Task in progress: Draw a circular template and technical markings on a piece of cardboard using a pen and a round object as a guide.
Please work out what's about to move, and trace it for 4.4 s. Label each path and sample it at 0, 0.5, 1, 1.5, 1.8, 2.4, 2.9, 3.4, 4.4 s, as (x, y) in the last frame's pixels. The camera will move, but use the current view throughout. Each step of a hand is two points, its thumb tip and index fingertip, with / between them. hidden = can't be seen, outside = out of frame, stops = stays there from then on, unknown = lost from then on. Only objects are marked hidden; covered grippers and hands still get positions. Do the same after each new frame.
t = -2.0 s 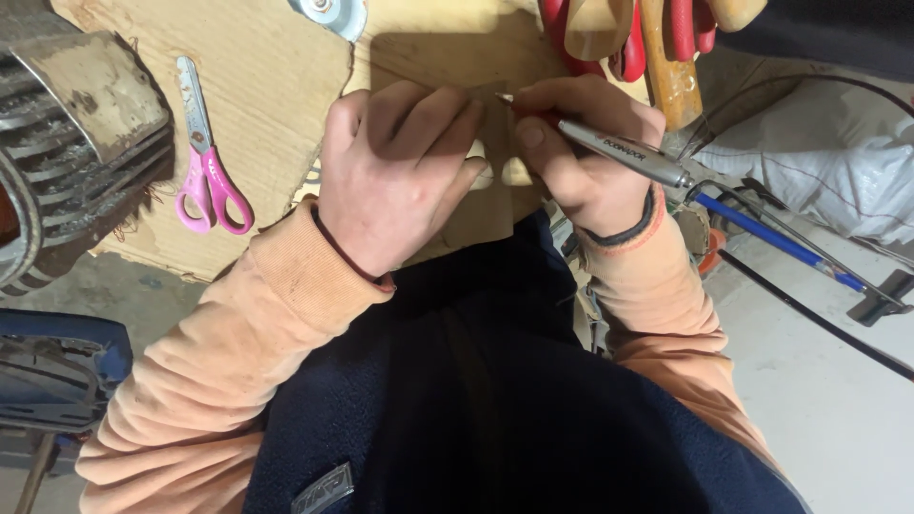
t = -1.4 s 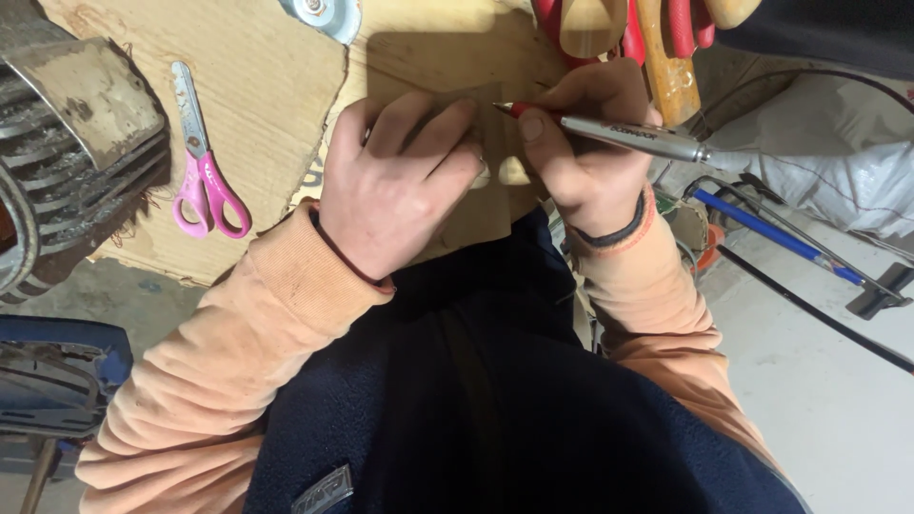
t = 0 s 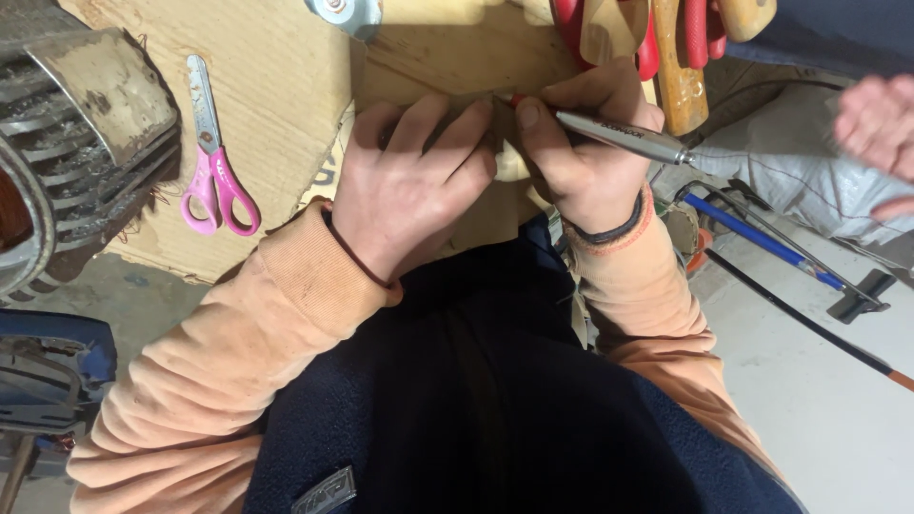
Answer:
silver pen with red grip: (597, 128) (599, 138) (595, 151) (592, 154) (593, 154) (590, 167) (589, 167) (592, 163) (578, 176)
left hand: (466, 171)/(479, 148) (473, 173)/(476, 152) (466, 167)/(475, 154) (466, 171)/(470, 158) (464, 176)/(473, 157) (471, 173)/(466, 162) stops
right hand: (531, 106)/(559, 102) (527, 124)/(556, 122) (521, 138)/(552, 137) (522, 144)/(552, 142) (521, 147)/(552, 146) (514, 160)/(546, 157) (515, 163)/(546, 161) (519, 157)/(548, 159) (501, 168)/(531, 164)

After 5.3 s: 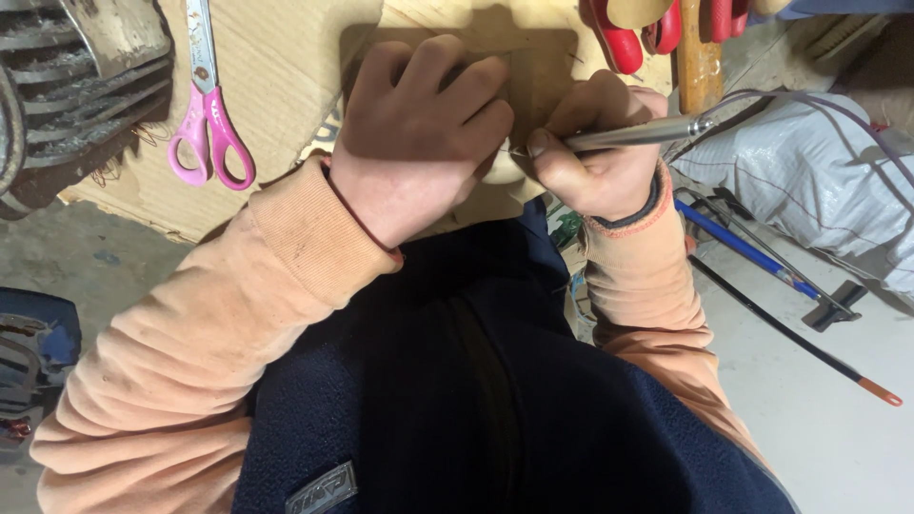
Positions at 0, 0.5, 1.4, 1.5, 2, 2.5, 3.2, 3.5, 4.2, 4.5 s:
silver pen with red grip: (617, 137) (617, 124) (594, 135) (593, 137) (592, 136) (630, 121) (624, 85) (605, 86) (597, 84) (593, 84)
left hand: (479, 129)/(479, 122) (498, 157)/(498, 110) (490, 148)/(501, 96) (500, 147)/(506, 90) (489, 147)/(499, 101) (481, 136)/(498, 104) (492, 142)/(500, 109) (486, 153)/(499, 90) (483, 141)/(480, 89) (480, 149)/(474, 88)
right hand: (538, 136)/(566, 138) (525, 121)/(552, 122) (509, 126)/(534, 116) (507, 130)/(540, 121) (509, 124)/(538, 114) (544, 114)/(576, 106) (544, 83)/(572, 73) (523, 83)/(558, 68) (512, 82)/(539, 69) (511, 76)/(547, 69)

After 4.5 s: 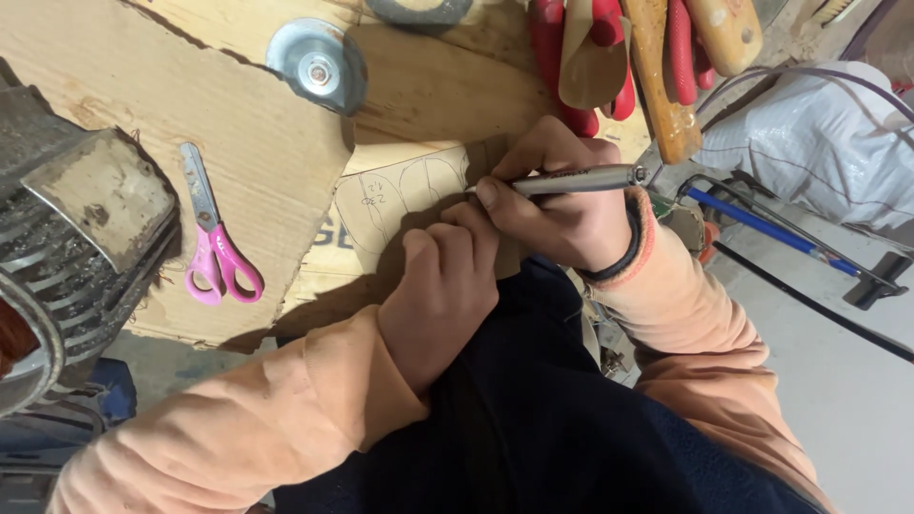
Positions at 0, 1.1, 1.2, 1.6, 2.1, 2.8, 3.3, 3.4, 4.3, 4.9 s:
silver pen with red grip: (560, 183) (575, 184) (574, 187) (570, 186) (577, 180) (586, 175) (580, 176) (575, 177) (570, 178) (586, 173)
left hand: (467, 250)/(451, 200) (485, 257)/(456, 212) (483, 258)/(459, 209) (482, 256)/(458, 207) (478, 262)/(457, 205) (479, 254)/(464, 194) (483, 258)/(465, 197) (483, 258)/(463, 197) (482, 256)/(468, 190) (485, 256)/(469, 192)
right hand: (484, 184)/(515, 176) (497, 178)/(526, 162) (495, 183)/(525, 166) (495, 179)/(523, 164) (498, 172)/(529, 153) (511, 168)/(538, 151) (506, 170)/(529, 153) (500, 172)/(526, 155) (495, 174)/(521, 155) (507, 160)/(536, 152)

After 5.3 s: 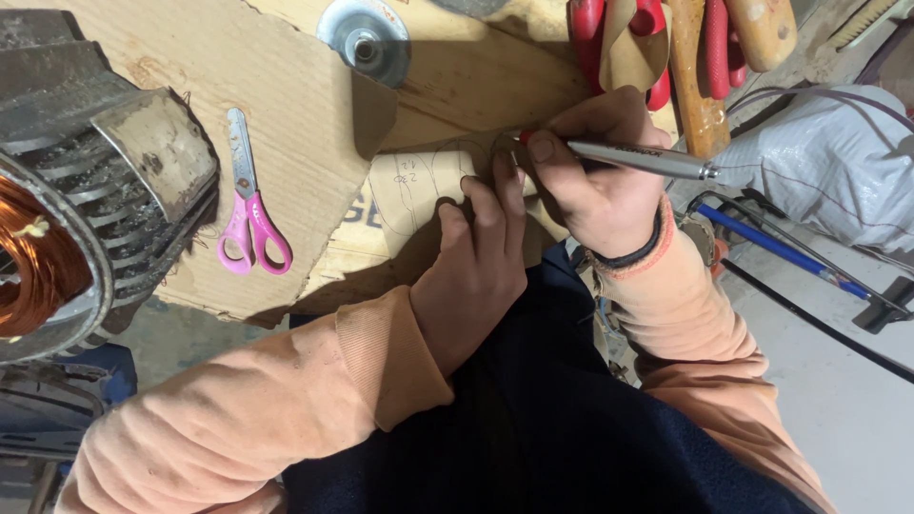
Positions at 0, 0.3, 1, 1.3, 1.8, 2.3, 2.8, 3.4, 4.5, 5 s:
silver pen with red grip: (617, 154) (635, 148) (622, 152) (635, 145) (622, 153) (615, 159) (629, 156) (647, 150) (570, 201) (570, 296)
tan sheet of thin cardboard with pen markings: (458, 204) (458, 204) (458, 204) (458, 204) (458, 204) (458, 204) (458, 204) (458, 204) (488, 203) (522, 218)
left hand: (503, 235)/(495, 171) (504, 243)/(495, 178) (504, 238)/(503, 169) (504, 235)/(499, 170) (506, 241)/(496, 174) (503, 238)/(501, 168) (506, 240)/(500, 172) (505, 243)/(500, 179) (441, 327)/(444, 333) (475, 306)/(479, 303)
right hand: (540, 138)/(568, 134) (560, 133)/(592, 131) (545, 135)/(574, 132) (561, 135)/(589, 129) (543, 137)/(573, 134) (540, 142)/(565, 134) (553, 133)/(582, 133) (570, 125)/(595, 127) (559, 196)/(546, 182) (524, 290)/(536, 282)

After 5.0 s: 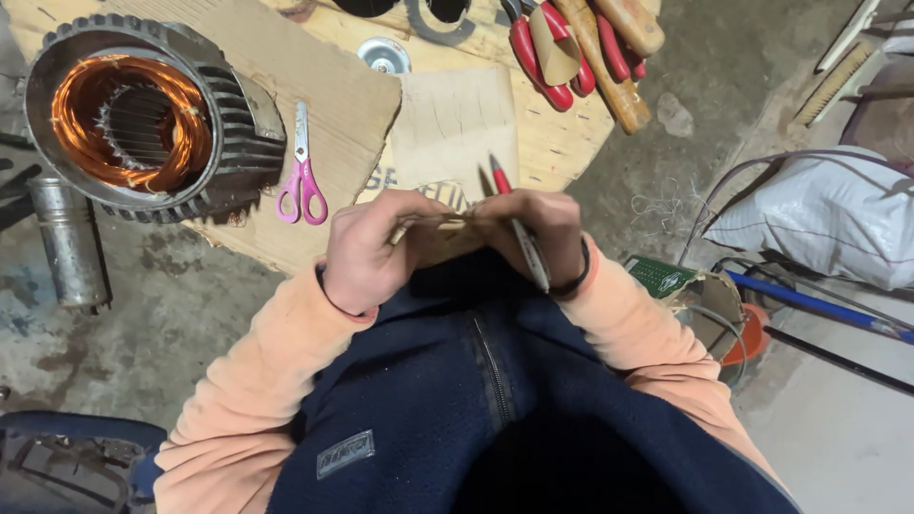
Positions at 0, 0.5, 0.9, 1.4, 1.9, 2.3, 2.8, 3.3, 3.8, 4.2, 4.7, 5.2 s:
silver pen with red grip: (518, 223) (577, 160) (565, 147) (530, 161) (516, 149) (493, 175) stops
tan sheet of thin cardboard with pen markings: (454, 128) (456, 129) (456, 132) (429, 132) (433, 142) (424, 135) stops
small cardboard template piece: (451, 220) (525, 151) (509, 150) (480, 153) (461, 155) stops
left hand: (433, 218)/(432, 205) (442, 226)/(443, 184) (452, 237)/(478, 204) (419, 215)/(428, 192) (437, 194)/(430, 163) (430, 190)/(428, 150) (446, 198)/(435, 146) (421, 197)/(431, 156) (438, 210)/(432, 155) (450, 208)/(435, 166) (455, 216)/(428, 154) (439, 208)/(423, 169)
right hand: (480, 222)/(487, 210) (547, 146)/(552, 139) (521, 141)/(535, 132) (492, 170)/(496, 141) (494, 150)/(490, 134) (478, 190)/(461, 167) (476, 189)/(463, 157) (470, 200)/(464, 165) (472, 195)/(467, 158) (469, 201)/(462, 157) (469, 206)/(460, 156) (470, 196)/(461, 156)

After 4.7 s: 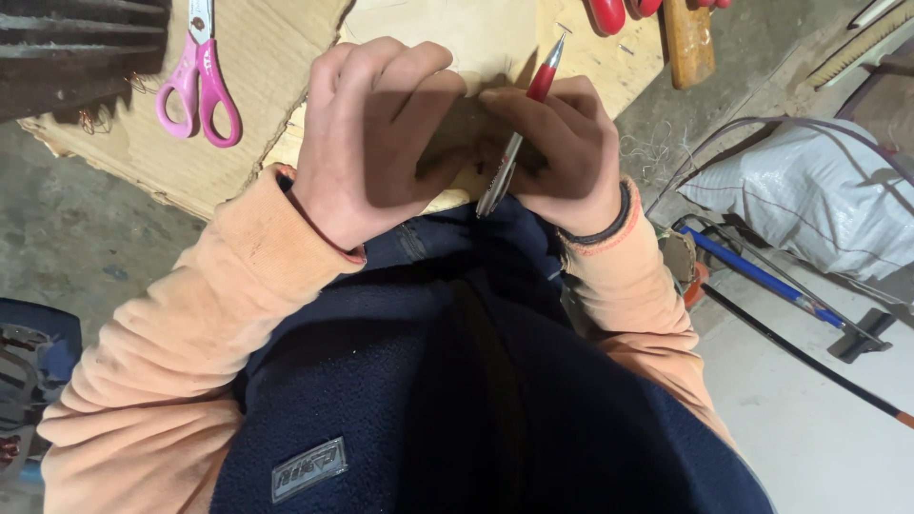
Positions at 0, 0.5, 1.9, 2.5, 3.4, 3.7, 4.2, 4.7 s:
silver pen with red grip: (521, 127) (524, 125) (525, 128) (531, 123) (663, 59) (623, 36) (589, 53) (582, 75)
left hand: (466, 174)/(449, 85) (447, 159)/(438, 104) (444, 160)/(442, 133) (437, 163)/(454, 130) (439, 150)/(471, 129) (450, 144)/(475, 127) (448, 138)/(472, 106) (454, 141)/(469, 113)
right hand: (484, 159)/(491, 95) (487, 147)/(492, 95) (488, 148)/(494, 96) (496, 146)/(502, 93) (621, 48)/(586, 48) (555, 18)/(573, 2) (509, 46)/(550, 29) (505, 74)/(542, 53)

